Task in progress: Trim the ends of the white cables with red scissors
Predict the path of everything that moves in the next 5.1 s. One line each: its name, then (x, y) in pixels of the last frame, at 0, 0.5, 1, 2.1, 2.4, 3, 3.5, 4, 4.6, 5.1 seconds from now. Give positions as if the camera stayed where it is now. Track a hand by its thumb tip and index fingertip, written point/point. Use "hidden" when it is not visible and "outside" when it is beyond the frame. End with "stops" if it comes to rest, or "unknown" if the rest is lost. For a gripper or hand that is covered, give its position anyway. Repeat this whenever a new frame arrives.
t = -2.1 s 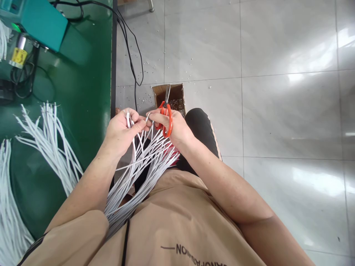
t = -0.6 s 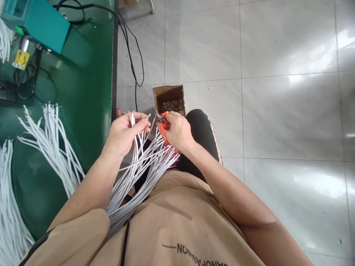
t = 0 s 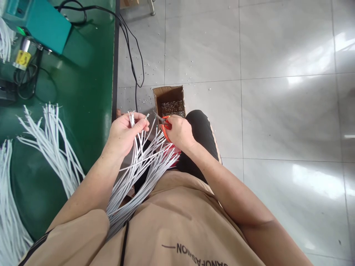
red-handled scissors: (165, 124) (167, 116) (169, 116) (161, 121) (167, 120) (172, 120) (162, 120) (167, 118) (159, 126) (162, 125)
left hand: (149, 120)/(146, 120) (150, 121)/(148, 120) (148, 119)/(142, 117) (152, 124)/(152, 116) (150, 122)/(149, 113) (152, 130)/(153, 118) (152, 132)/(145, 111) (154, 128)/(147, 112) (152, 125)/(144, 114) (152, 124)/(143, 114)
right hand: (161, 124)/(163, 128) (152, 118)/(150, 118) (155, 113)/(152, 116) (153, 123)/(161, 127) (155, 124)/(158, 127) (157, 117)/(161, 122) (150, 120)/(148, 121) (149, 120)/(151, 123) (158, 128)/(163, 132) (159, 126)/(163, 130)

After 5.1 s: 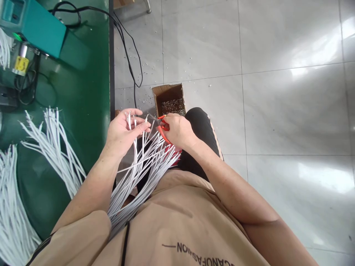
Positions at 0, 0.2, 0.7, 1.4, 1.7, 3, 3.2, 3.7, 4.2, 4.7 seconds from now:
red-handled scissors: (161, 125) (165, 115) (165, 115) (163, 117) (159, 123) (158, 127) (159, 127) (163, 117) (168, 118) (162, 115)
left hand: (151, 124)/(142, 114) (150, 125)/(142, 113) (151, 125)/(144, 113) (152, 128)/(150, 112) (152, 128)/(149, 118) (150, 127)/(133, 126) (149, 125)/(133, 125) (150, 128)/(136, 127) (150, 127)/(139, 125) (148, 125)/(149, 117)
right hand: (158, 125)/(162, 129) (151, 118)/(151, 120) (147, 112)/(153, 121) (152, 114)/(152, 117) (146, 122)/(149, 125) (156, 129)/(162, 133) (158, 128)/(161, 132) (146, 118)/(148, 124) (154, 116)/(156, 122) (142, 113)/(147, 120)

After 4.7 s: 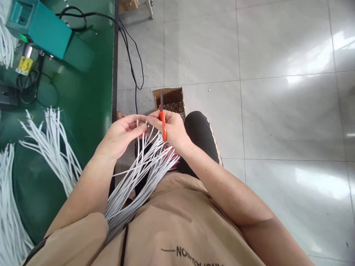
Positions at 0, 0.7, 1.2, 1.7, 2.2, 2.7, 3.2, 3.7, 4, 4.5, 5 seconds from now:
red-handled scissors: (163, 118) (158, 129) (159, 129) (166, 119) (166, 121) (168, 119) (167, 122) (164, 122) (169, 121) (157, 129) (166, 124)
left hand: (149, 127)/(150, 120) (149, 127)/(146, 124) (147, 127)/(147, 125) (150, 126)/(148, 125) (147, 125)/(149, 123) (148, 124)/(147, 112) (147, 126)/(150, 125) (145, 124)/(146, 125) stops
right hand: (143, 116)/(148, 122) (156, 130)/(163, 136) (158, 131)/(164, 135) (150, 122)/(151, 122) (151, 122)/(159, 128) (151, 119)/(155, 124) (150, 121)/(154, 127) (148, 122)/(151, 125) (154, 122)/(152, 124) (155, 129)/(161, 133) (156, 125)/(157, 127)

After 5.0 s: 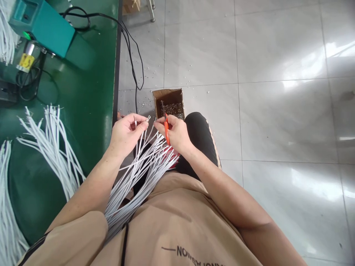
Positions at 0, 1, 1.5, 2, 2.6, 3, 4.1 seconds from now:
red-handled scissors: (166, 124) (167, 123) (164, 121) (160, 129) (159, 128) (167, 119) (177, 117)
left hand: (148, 124)/(147, 122) (151, 125)/(151, 111) (154, 129)/(149, 117) (153, 127)/(146, 116) (153, 127)/(149, 115) (153, 128)/(147, 113) (149, 124)/(147, 110)
right hand: (157, 124)/(157, 126) (158, 119)/(159, 126) (147, 118)/(152, 126) (158, 130)/(163, 135) (161, 129)/(165, 134) (152, 121)/(152, 121) (168, 113)/(166, 113)

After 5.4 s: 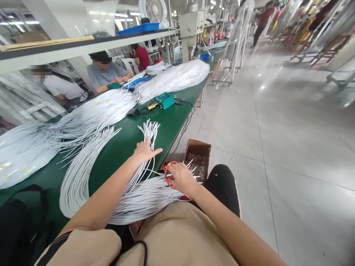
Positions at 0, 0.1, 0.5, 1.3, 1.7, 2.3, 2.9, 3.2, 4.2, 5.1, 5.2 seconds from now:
red-handled scissors: (169, 173) (165, 175) (165, 189) (203, 175) (221, 155) (213, 155) (208, 154) (201, 160) (202, 160) (213, 154) (214, 152)
bundle of white cables: (143, 155) (147, 157) (163, 160) (184, 161) (194, 159) (191, 156) (188, 153) (187, 154) (186, 154) (191, 152) (190, 152)
left hand: (161, 149)/(148, 138) (165, 151)/(152, 136) (170, 161)/(168, 140) (199, 144)/(201, 143) (205, 156)/(205, 152) (203, 155)/(200, 155) (199, 154)/(197, 151) (199, 154)/(196, 151) (198, 154)/(193, 152) (200, 152)/(196, 150) (199, 150)/(197, 149)
right hand: (169, 179)/(167, 174) (166, 181)/(164, 177) (167, 193)/(166, 193) (194, 165)/(193, 172) (214, 147)/(211, 151) (203, 148)/(202, 153) (200, 149)/(199, 154) (198, 158)/(202, 166) (199, 158)/(201, 164) (206, 148)/(204, 150) (207, 146)/(204, 149)

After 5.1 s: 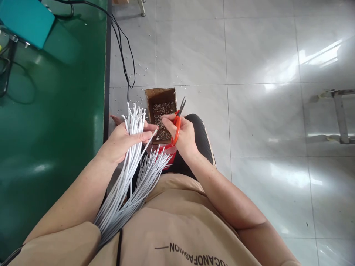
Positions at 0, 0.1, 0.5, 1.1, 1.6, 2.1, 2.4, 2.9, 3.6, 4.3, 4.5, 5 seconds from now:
red-handled scissors: (177, 123) (177, 121) (170, 116) (165, 120) (161, 132) (162, 133) (167, 129) (171, 122) (176, 117) (170, 121) (169, 122) (163, 129)
right hand: (162, 118)/(162, 121) (162, 116)/(161, 120) (151, 111)/(152, 116) (148, 120)/(154, 130) (157, 133)/(165, 138) (160, 134)/(167, 138) (161, 131)/(166, 134) (155, 123)/(155, 127) (163, 113)/(165, 120) (152, 118)/(158, 130) (149, 121)/(153, 127) (158, 130)/(166, 135)

